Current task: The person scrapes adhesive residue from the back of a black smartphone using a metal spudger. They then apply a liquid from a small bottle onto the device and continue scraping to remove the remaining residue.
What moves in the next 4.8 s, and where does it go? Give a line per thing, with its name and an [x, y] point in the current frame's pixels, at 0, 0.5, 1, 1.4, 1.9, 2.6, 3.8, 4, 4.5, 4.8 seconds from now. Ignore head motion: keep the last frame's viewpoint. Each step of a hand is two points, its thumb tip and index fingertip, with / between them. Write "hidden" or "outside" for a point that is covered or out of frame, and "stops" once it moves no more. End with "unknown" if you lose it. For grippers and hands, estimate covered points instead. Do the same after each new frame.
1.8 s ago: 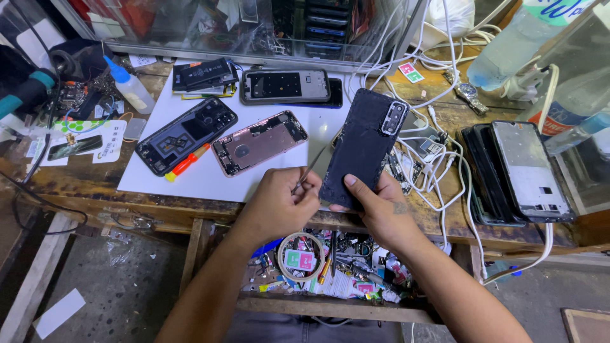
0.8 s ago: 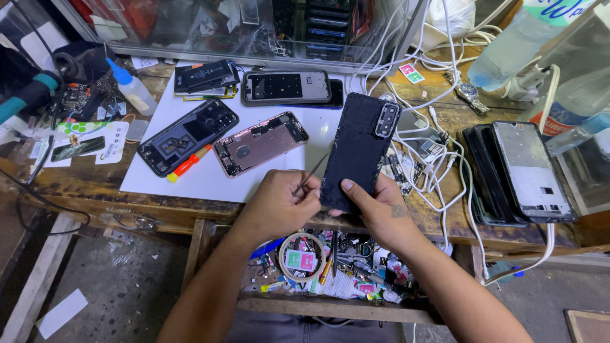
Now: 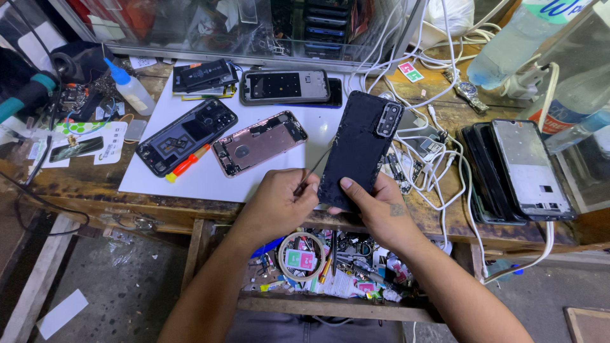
black smartphone: [359, 152] [359, 152] [359, 153] [358, 154] [351, 161] [346, 174] [347, 178] stops
metal spudger: [311, 171] [291, 165] [285, 162] [279, 161] [277, 161] [266, 165] [283, 173] [285, 174] [285, 169] [289, 170]
left hand: [313, 191]/[314, 196] [309, 181]/[309, 187] [305, 173]/[308, 181] [298, 167]/[303, 176] [304, 174]/[306, 165] [288, 166]/[297, 166] [310, 177]/[312, 180] [311, 178]/[315, 183] stops
right hand: [346, 182]/[337, 178] [347, 181]/[340, 177] [347, 182]/[340, 178] [347, 182]/[339, 177] [348, 190]/[338, 178] [343, 198]/[334, 183] [341, 190]/[335, 181] stops

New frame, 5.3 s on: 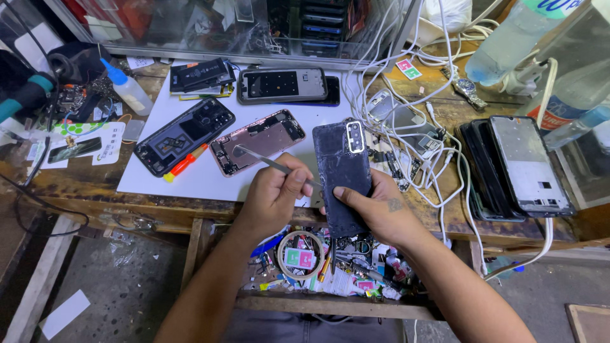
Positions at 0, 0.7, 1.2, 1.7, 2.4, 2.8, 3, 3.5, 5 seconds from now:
metal spudger: [279, 167] [282, 169] [284, 170] [287, 170] [296, 175] [290, 173] [288, 170] [292, 173] [284, 164]
left hand: [303, 171]/[307, 180] [307, 173]/[311, 180] [309, 176]/[313, 183] [311, 178]/[313, 187] [315, 185]/[313, 192] [312, 182]/[313, 191] [311, 177]/[312, 184] [313, 182]/[313, 190] [305, 169]/[309, 179]

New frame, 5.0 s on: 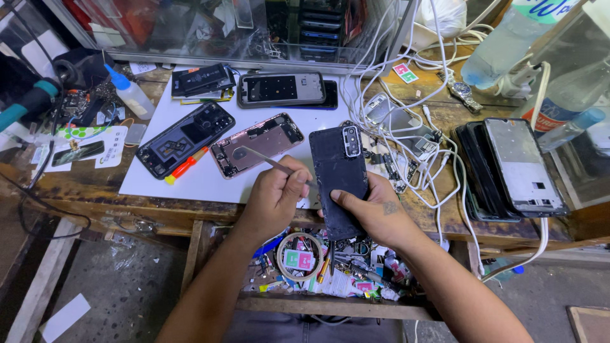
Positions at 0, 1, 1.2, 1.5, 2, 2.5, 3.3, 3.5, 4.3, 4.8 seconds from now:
left hand: [303, 172]/[307, 182] [302, 174]/[306, 184] [311, 185]/[312, 194] [312, 184]/[311, 192] [300, 174]/[304, 185] [304, 176]/[308, 184] [302, 174]/[306, 183] [310, 183]/[311, 192] [306, 176]/[311, 184] [299, 175]/[305, 184]

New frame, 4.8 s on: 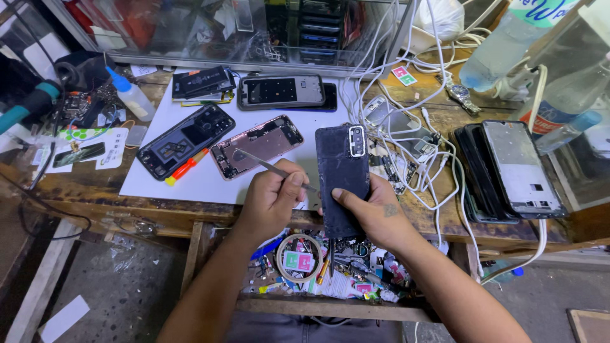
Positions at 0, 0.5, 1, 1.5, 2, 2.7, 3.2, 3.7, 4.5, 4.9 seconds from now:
metal spudger: [277, 171] [287, 174] [300, 182] [290, 174] [296, 178] [291, 162] [302, 160] [304, 164] [308, 169] [302, 165]
left hand: [300, 175]/[305, 184] [309, 183]/[312, 191] [320, 195]/[318, 205] [311, 183]/[313, 191] [315, 191]/[315, 200] [316, 176]/[320, 180] [321, 170]/[320, 175] [323, 174]/[318, 180] [327, 179]/[323, 189] [324, 179]/[322, 189]
right hand: [337, 192]/[332, 187] [336, 193]/[333, 186] [335, 193]/[333, 187] [336, 193]/[332, 187] [337, 193]/[334, 185] [341, 182]/[339, 175] [341, 185]/[338, 176] [341, 185]/[338, 175] [341, 185]/[340, 177] [344, 185]/[344, 178]

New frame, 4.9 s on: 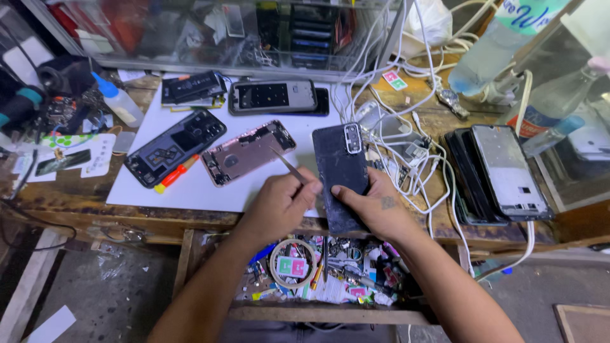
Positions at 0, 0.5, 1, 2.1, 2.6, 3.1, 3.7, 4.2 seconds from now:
metal spudger: [295, 171] [300, 176] [307, 182] [298, 180] [302, 180] [296, 174] [296, 173] [306, 182]
left hand: [317, 185]/[314, 195] [317, 186]/[313, 193] [323, 197]/[316, 200] [320, 192]/[317, 197] [322, 196]/[318, 202] [318, 185]/[315, 191] [315, 184]/[314, 190] [322, 195]/[317, 198]

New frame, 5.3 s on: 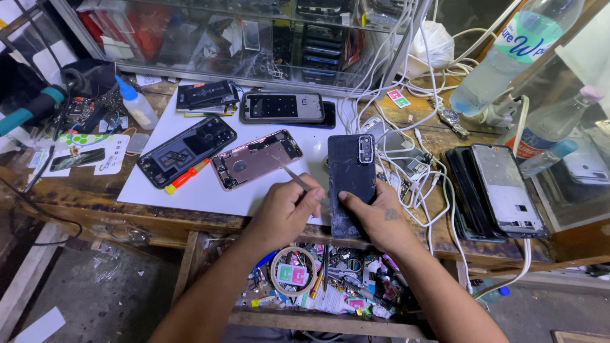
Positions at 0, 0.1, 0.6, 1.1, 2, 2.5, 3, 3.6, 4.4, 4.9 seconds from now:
black smartphone: [352, 186] [351, 186] [347, 188] [366, 176] [374, 176] [380, 171] [370, 175] [348, 186] [340, 188] [336, 203]
metal spudger: [301, 183] [302, 185] [310, 189] [289, 174] [345, 203] [302, 190] [293, 193] stops
small squeeze bottle with blue nozzle: [136, 106] [136, 106] [136, 106] [136, 106] [136, 106] [136, 106] [136, 106] [134, 107] [56, 97] [258, 199]
left hand: [320, 192]/[320, 201] [323, 194]/[322, 201] [329, 201]/[324, 209] [306, 181]/[308, 188] [338, 214]/[334, 209] [300, 197]/[306, 180] [188, 134]/[158, 103] [155, 116]/[129, 109] [83, 105]/[49, 83] [262, 208]/[252, 169]
right hand: [343, 195]/[341, 188] [340, 197]/[341, 187] [339, 199]/[340, 191] [353, 184]/[353, 177] [360, 184]/[363, 178] [386, 174]/[377, 169] [379, 177]/[369, 172] [357, 187]/[343, 188] [369, 183]/[323, 176] [361, 186]/[315, 197]

